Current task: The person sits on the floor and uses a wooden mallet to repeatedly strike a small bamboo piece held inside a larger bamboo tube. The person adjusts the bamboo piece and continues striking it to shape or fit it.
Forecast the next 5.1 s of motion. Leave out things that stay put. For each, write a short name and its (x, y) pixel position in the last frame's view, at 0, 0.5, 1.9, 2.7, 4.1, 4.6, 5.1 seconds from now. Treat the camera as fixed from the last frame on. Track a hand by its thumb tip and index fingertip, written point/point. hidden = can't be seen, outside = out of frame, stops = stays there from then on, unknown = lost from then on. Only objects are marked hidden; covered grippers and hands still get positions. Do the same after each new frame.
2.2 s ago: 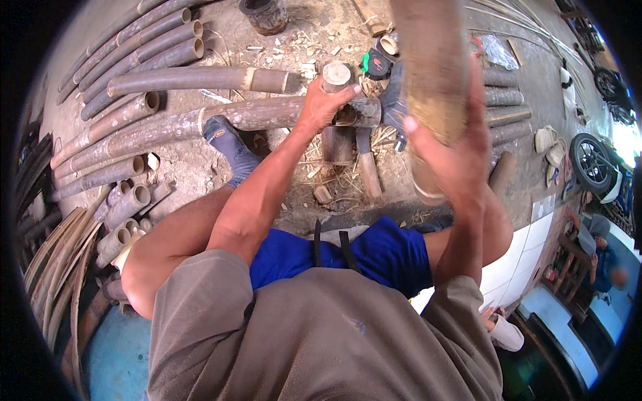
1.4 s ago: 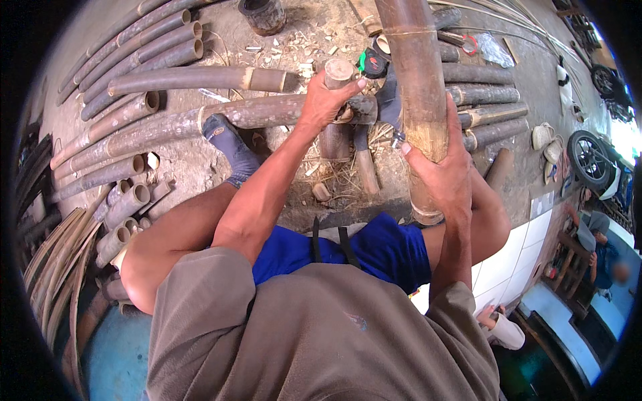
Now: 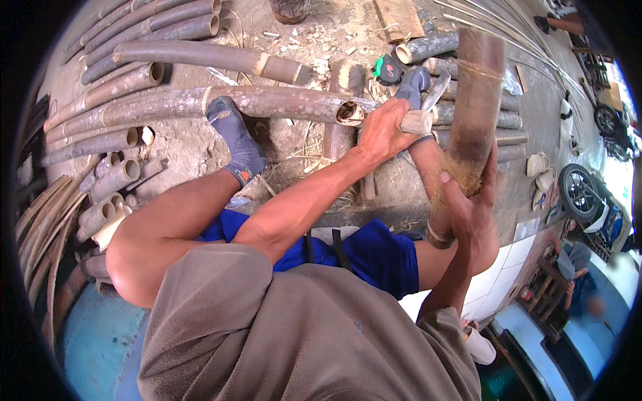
thick bamboo mallet: (469, 140) (492, 125) (408, 144) (465, 178) (433, 173) (415, 148) (455, 174)
chisel with round wooden handle: (396, 119) (388, 108) (370, 117) (374, 133) (397, 164) (394, 148) (390, 131)
left hand: (418, 133)/(407, 116) (410, 119)/(397, 102) (395, 131)/(385, 118) (396, 149)/(386, 135) (317, 125)/(319, 89) (386, 178)/(410, 151) (404, 148)/(407, 127)
right hand: (444, 173)/(493, 137) (463, 170)/(511, 133) (393, 187)/(429, 148) (405, 211)/(449, 188) (400, 214)/(428, 185) (392, 202)/(420, 162) (416, 217)/(445, 191)

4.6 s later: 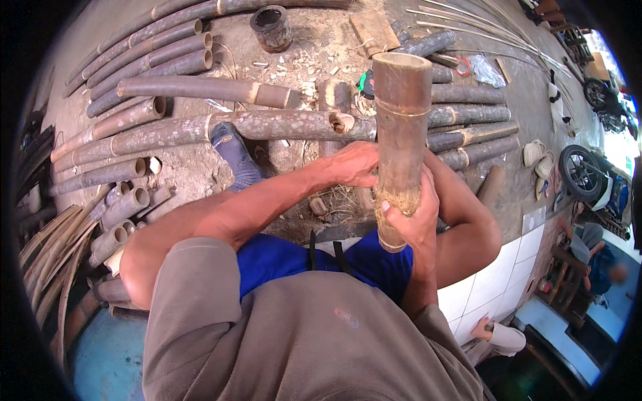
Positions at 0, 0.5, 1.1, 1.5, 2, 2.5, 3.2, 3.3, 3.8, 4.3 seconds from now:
thick bamboo mallet: (401, 150) (445, 171) (406, 160) (437, 139) (395, 130) (431, 171) (415, 176) (421, 173) (450, 147) (448, 118)
chisel with round wooden handle: (382, 154) (377, 139) (369, 141) (371, 117) (356, 111) (382, 143) (365, 138) (365, 137) (363, 122) (360, 109)
left hand: (382, 186)/(401, 157) (395, 155)/(394, 134) (386, 156)/(383, 139) (392, 128)/(382, 115) (377, 121)/(366, 110) (386, 162)/(395, 134) (377, 152)/(375, 132) (377, 150)/(375, 130) (379, 130)/(370, 117) (377, 114)/(367, 106)
right hand: (386, 205)/(408, 163) (411, 217)/(437, 189) (385, 193)/(414, 173) (413, 166)/(442, 150) (393, 160)/(414, 136) (410, 193)/(425, 176) (392, 204)/(410, 188) (394, 203)/(416, 185) (402, 181)/(433, 161) (400, 154)/(429, 131)

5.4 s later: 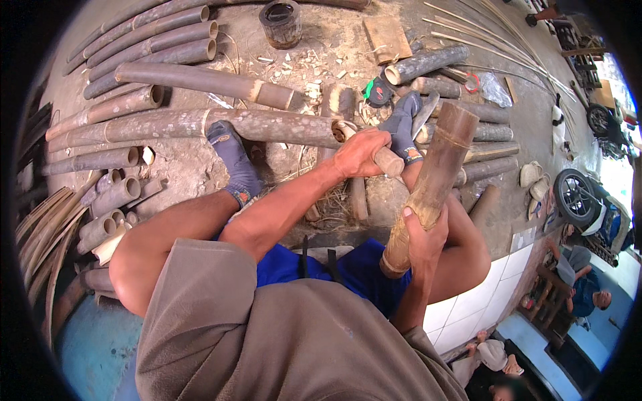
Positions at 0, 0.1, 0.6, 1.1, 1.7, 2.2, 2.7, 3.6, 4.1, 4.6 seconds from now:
thick bamboo mallet: (431, 188) (426, 191) (451, 174) (433, 151) (437, 163) (441, 165) (417, 160) (446, 156) (424, 141) (401, 131)
chisel with round wooden handle: (373, 151) (370, 152) (368, 144) (372, 126) (372, 140) (372, 146) (366, 140) (372, 140) (368, 122) (360, 111)
left hand: (387, 167)/(383, 149) (382, 168)/(380, 149) (385, 161)/(376, 144) (387, 142)/(384, 121) (388, 152)/(383, 136) (388, 163)/(381, 145) (381, 157)/(371, 138) (389, 154)/(379, 138) (385, 136)/(380, 121) (377, 119)/(371, 105)
right hand: (407, 209)/(431, 192) (402, 213)/(426, 196) (406, 196)/(439, 182) (406, 173)/(435, 159) (412, 188)/(436, 171) (404, 203)/(437, 178) (392, 192)/(422, 173) (413, 188)/(441, 169) (408, 169)/(435, 155) (393, 162)/(421, 141)

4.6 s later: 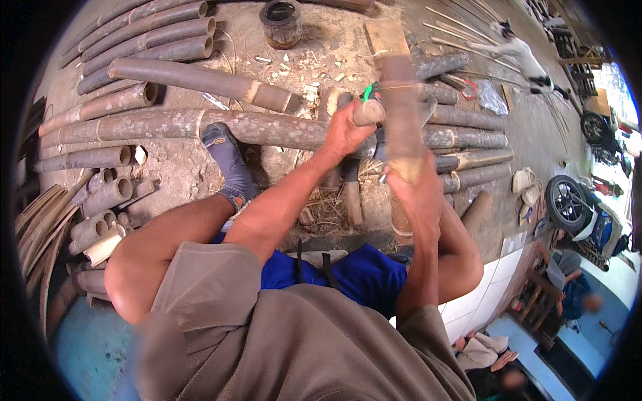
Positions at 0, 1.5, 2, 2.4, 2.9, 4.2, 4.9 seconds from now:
thick bamboo mallet: (403, 140) (309, 218) stops
chisel with round wooden handle: (361, 116) (308, 53) stops
dark bamboo tube with shaved end: (206, 79) (206, 79) (206, 79) (193, 79) (186, 37) (519, 270) (500, 132)
long mottled bamboo pole with hole: (206, 123) (191, 121) (208, 126) stops
left hand: (378, 125)/(372, 110) (293, 142)/(304, 107) (306, 114)/(289, 80) (217, 69)/(196, 89) (235, 32)/(205, 25) (412, 169)/(395, 102) (452, 143)/(429, 75)
right hand: (393, 171)/(421, 150) (318, 213)/(326, 198) (322, 207)/(328, 186) (325, 201)/(332, 182) (330, 205)/(341, 184) outside/(623, 279) (560, 95)/(551, 27)

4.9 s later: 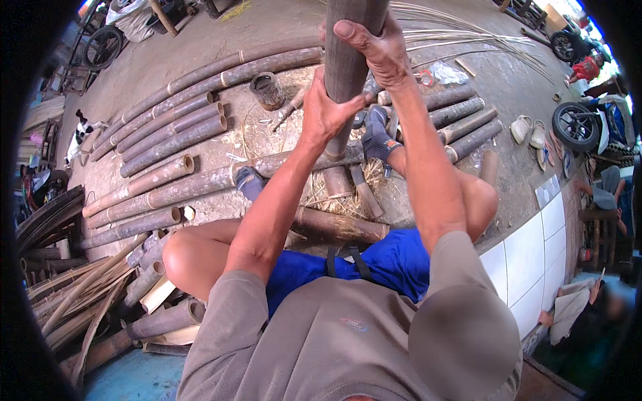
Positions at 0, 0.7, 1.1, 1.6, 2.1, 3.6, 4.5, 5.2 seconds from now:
flat blade with wooden handle: (364, 192) (364, 192) (364, 192) (358, 190) (353, 197) (368, 161) (328, 192) (310, 181)
dark bamboo tube with shaved end: (346, 60) (367, 31) (299, 73) (262, 136) stops
left hand: (370, 96)/(337, 72) (387, 88)/(363, 54) (318, 87)/(303, 57) (266, 150)/(265, 127) (293, 142)/(285, 122) (341, 154)/(317, 155) (324, 171)/(320, 148) (322, 169)/(313, 153)
right hand: (332, 24)/outside outside (372, 113)/(378, 115) (356, 204)/(367, 190) (346, 184)/(347, 183) (354, 160)/(359, 166) (316, 183)/(320, 184) (317, 158)/(314, 163)

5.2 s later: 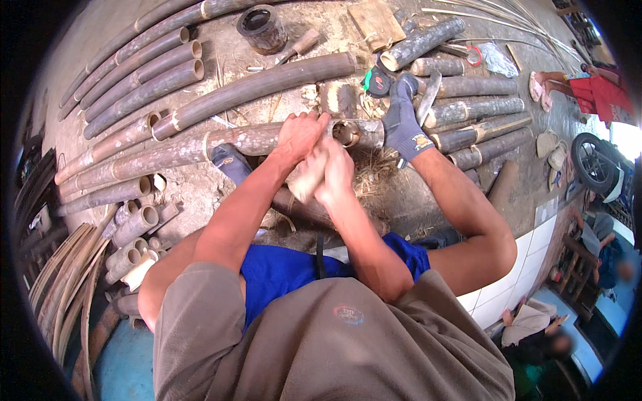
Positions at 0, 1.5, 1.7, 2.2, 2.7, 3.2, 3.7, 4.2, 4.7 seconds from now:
flat blade with wooden handle: (314, 167) (324, 144) (380, 190) (377, 62) (347, 85) (400, 130) (317, 96) (421, 96) (405, 181)
left hand: (330, 142)/(321, 119) (329, 140)/(314, 127) (336, 155)/(321, 120) (357, 42)/(365, 88) (332, 73)/(359, 100) (405, 119)/(381, 145) (317, 97)/(321, 107) (352, 80)/(356, 86) (316, 151)/(306, 114)
right hand: (327, 136)/(322, 142) (338, 115)/(327, 125) (367, 177)/(384, 152) (390, 44)/(389, 47) (330, 60)/(335, 67) (412, 109)/(410, 109) (290, 76)/(291, 81) (441, 52)/(433, 53) (443, 152)/(429, 151)

